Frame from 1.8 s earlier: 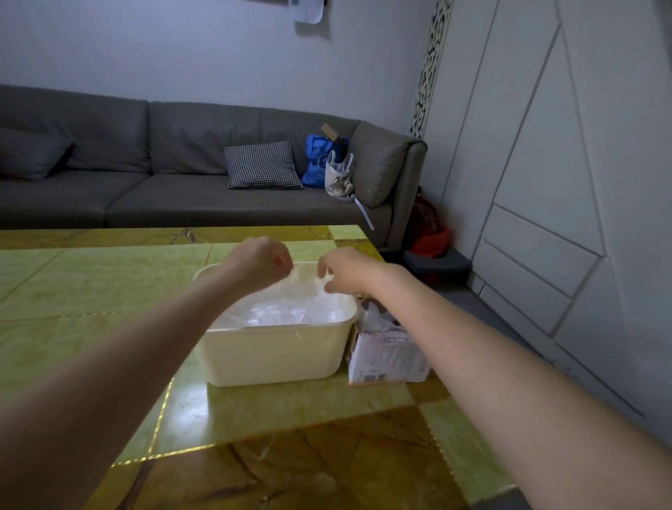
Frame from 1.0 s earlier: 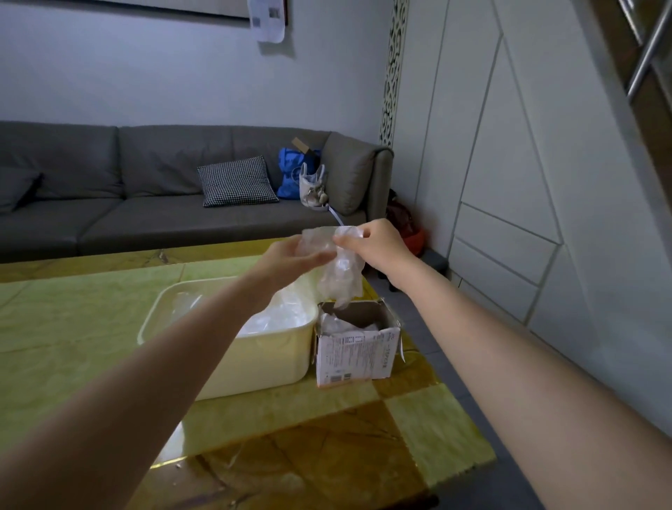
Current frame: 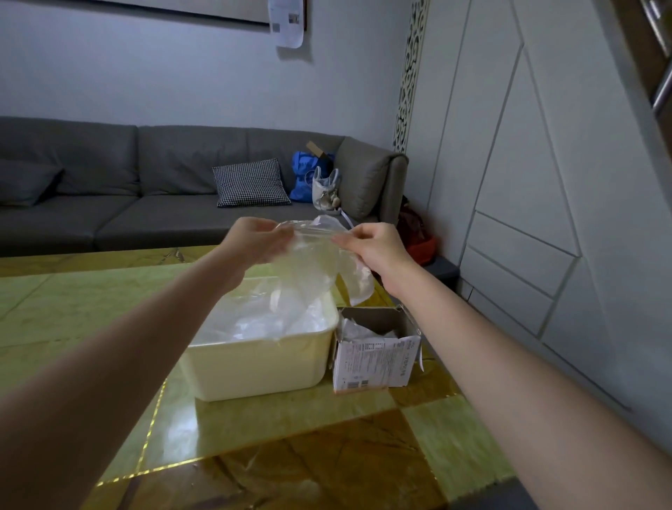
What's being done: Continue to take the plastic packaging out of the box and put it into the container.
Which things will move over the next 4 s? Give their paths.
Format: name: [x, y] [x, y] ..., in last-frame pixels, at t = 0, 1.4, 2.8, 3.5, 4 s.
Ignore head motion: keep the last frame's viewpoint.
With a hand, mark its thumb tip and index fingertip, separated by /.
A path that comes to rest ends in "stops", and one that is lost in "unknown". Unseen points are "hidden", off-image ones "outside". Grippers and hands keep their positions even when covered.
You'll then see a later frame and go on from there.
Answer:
clear plastic glove: [313, 263] [247, 271] [251, 313] stops
clear plastic glove: hidden hidden hidden [364, 327] [369, 313]
left hand: [295, 229]/[298, 240] [206, 207]/[197, 205] [269, 275]/[277, 270] [346, 333]/[348, 325] [348, 332]/[349, 328]
right hand: [330, 235]/[340, 245] [321, 252]/[317, 262] [336, 279]/[334, 279] [373, 307]/[370, 313] [376, 283]/[371, 295]

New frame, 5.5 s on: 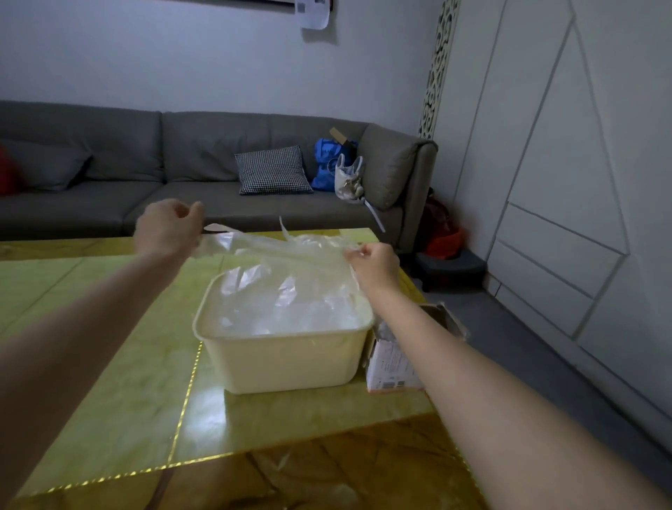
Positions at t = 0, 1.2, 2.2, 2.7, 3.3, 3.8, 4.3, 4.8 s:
clear plastic glove: [281, 268] [310, 312] [310, 312] hidden hidden hidden hidden hidden
clear plastic glove: hidden hidden [397, 256] [383, 263] [305, 269] [297, 313] [290, 310] [261, 302]
left hand: [198, 201]/[197, 219] [318, 270]/[323, 269] [375, 244]/[352, 226] [359, 216]/[351, 219] [233, 216]/[213, 210] [278, 329]/[306, 289] [265, 332]/[266, 303] [387, 315]/[387, 307]
right hand: [344, 248]/[355, 265] [378, 272]/[374, 272] [431, 228]/[417, 225] [413, 197]/[396, 240] [350, 246]/[348, 256] [311, 292]/[301, 271] [339, 312]/[330, 304] [396, 332]/[402, 321]

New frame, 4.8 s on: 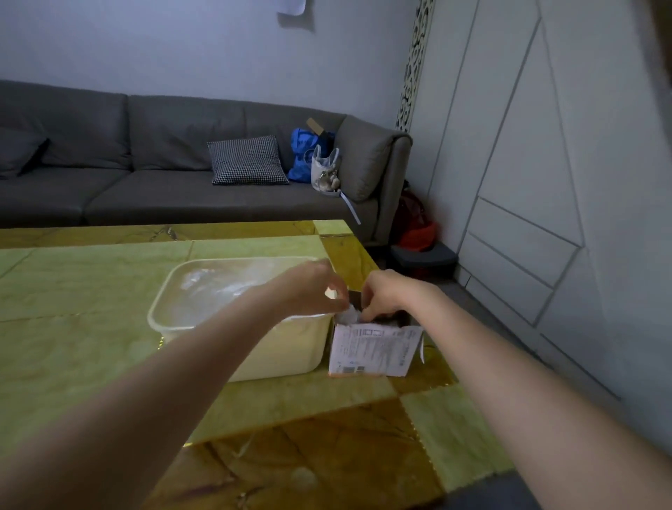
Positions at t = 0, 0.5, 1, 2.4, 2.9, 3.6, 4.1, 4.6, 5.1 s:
clear plastic glove: [352, 314] [378, 287] [341, 225] [260, 294] [252, 302] [229, 292] [229, 292] hidden hidden
clear plastic glove: hidden hidden hidden hidden hidden [376, 309] [367, 208] [347, 237] [317, 220]
left hand: [348, 302]/[350, 295] [352, 325]/[351, 313] [340, 230]/[322, 223] [235, 322]/[268, 279] [229, 280]/[232, 282] [352, 321]/[343, 313] [332, 215]/[314, 217] [327, 227]/[325, 234] [247, 229]/[251, 230]
right hand: [359, 319]/[366, 309] [396, 240]/[388, 250] [371, 207]/[359, 203] [288, 280]/[281, 259] [291, 312]/[287, 290] [371, 301]/[370, 310] [392, 221]/[375, 204] [379, 208]/[374, 222] [374, 230]/[372, 223]

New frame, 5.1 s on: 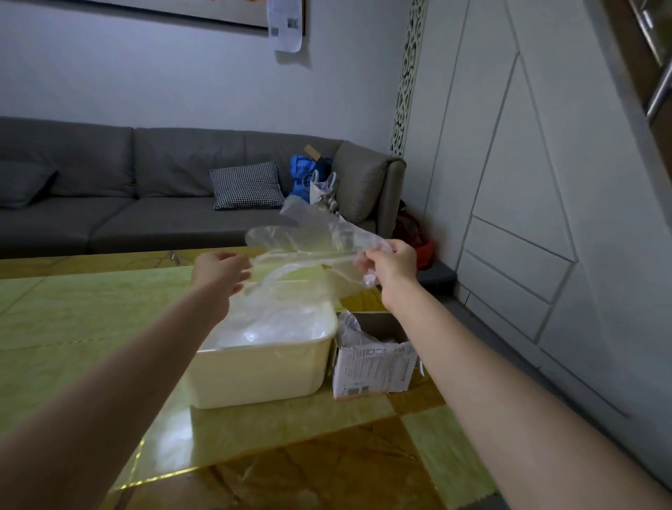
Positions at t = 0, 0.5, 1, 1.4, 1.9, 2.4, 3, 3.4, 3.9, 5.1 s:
clear plastic glove: [313, 250] [278, 296] [266, 319] [257, 326] [249, 323] [249, 323] [249, 323] hidden hidden hidden
clear plastic glove: hidden hidden hidden hidden hidden [374, 330] [376, 254] [351, 292] [264, 264] [239, 322]
left hand: [249, 256]/[253, 257] [271, 287]/[288, 250] [270, 314]/[287, 290] [240, 355]/[266, 314] [250, 302]/[235, 297] [352, 331]/[353, 324] [318, 246]/[315, 253] [344, 269]/[338, 275] [221, 227]/[219, 235] [212, 347]/[226, 318]
right hand: [369, 253]/[367, 247] [307, 267]/[296, 257] [309, 318]/[288, 291] [288, 341]/[286, 322] [332, 288]/[339, 288] [369, 306]/[369, 314] [389, 241]/[382, 235] [388, 251]/[371, 257] [329, 257]/[326, 271] [298, 326]/[297, 319]

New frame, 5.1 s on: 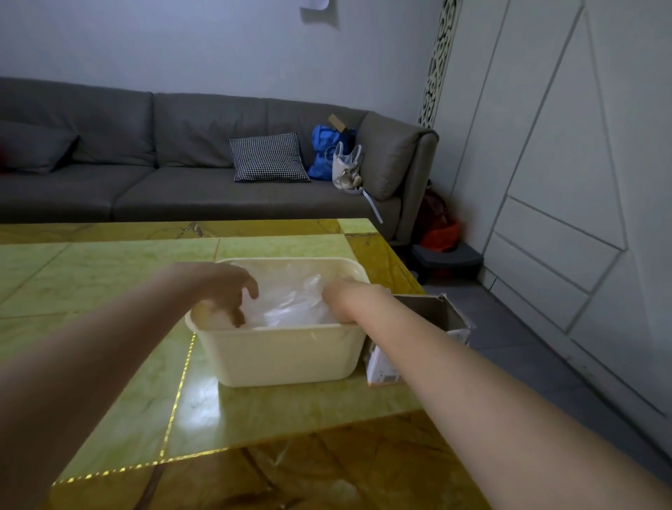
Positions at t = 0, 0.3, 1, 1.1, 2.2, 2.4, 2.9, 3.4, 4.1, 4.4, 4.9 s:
clear plastic glove: [289, 303] [324, 312] [324, 312] [324, 312] hidden hidden hidden hidden hidden hidden hidden
clear plastic glove: hidden hidden [455, 300] [466, 282] [333, 266] [311, 284] [308, 301] [309, 307] stops
clear plastic glove: hidden hidden hidden hidden hidden hidden hidden hidden [423, 325] [463, 297] [438, 217]
left hand: [244, 324]/[257, 294] [331, 267]/[343, 265] [397, 328]/[388, 324] [395, 321]/[395, 314] [276, 284]/[287, 268] [238, 258]/[244, 260] [292, 324]/[314, 275] [288, 283]/[289, 264] [392, 331]/[390, 325] [392, 329]/[389, 328] [365, 206]/[366, 232]
right hand: [333, 307]/[330, 299] [374, 277]/[378, 272] [437, 248]/[427, 259] [458, 221]/[440, 231] [355, 246]/[348, 245] [356, 268]/[351, 263] [308, 312]/[305, 277] [318, 309]/[324, 277] [392, 315]/[397, 321] [446, 245]/[431, 258] [419, 204]/[409, 204]

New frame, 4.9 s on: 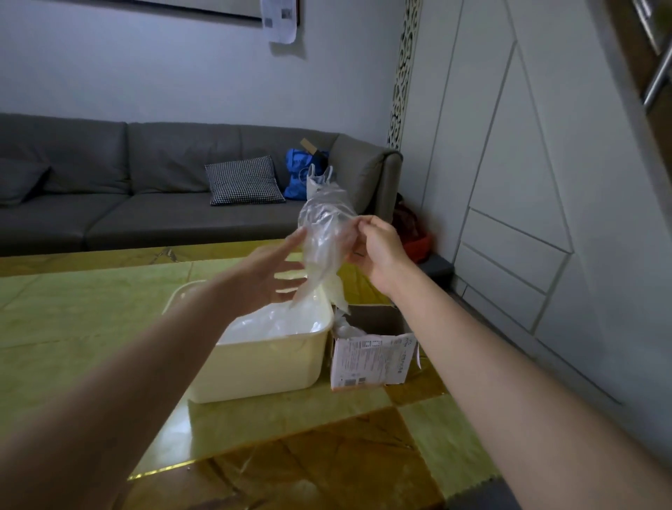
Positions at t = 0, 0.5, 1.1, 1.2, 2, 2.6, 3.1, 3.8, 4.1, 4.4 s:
clear plastic glove: [327, 240] [305, 253] [250, 284] [246, 299] [247, 314] [235, 305] stops
clear plastic glove: hidden hidden hidden hidden hidden [347, 329] [369, 300] [350, 262] [323, 252] [315, 257]
left hand: [309, 229]/[317, 250] [328, 255]/[303, 251] [198, 238]/[181, 231] [234, 261]/[237, 241] [244, 322]/[242, 301] [346, 339]/[350, 324] [348, 345]/[349, 332] [356, 271]/[359, 264] [318, 267]/[321, 265] [301, 266]/[302, 260]
right hand: [361, 223]/[350, 224] [307, 227]/[313, 241] [302, 268]/[307, 260] [296, 276]/[300, 268] [297, 321]/[293, 304] [340, 332]/[354, 330] [388, 259]/[385, 272] [369, 238]/[358, 247] [348, 260]/[347, 250] [408, 261]/[400, 259]

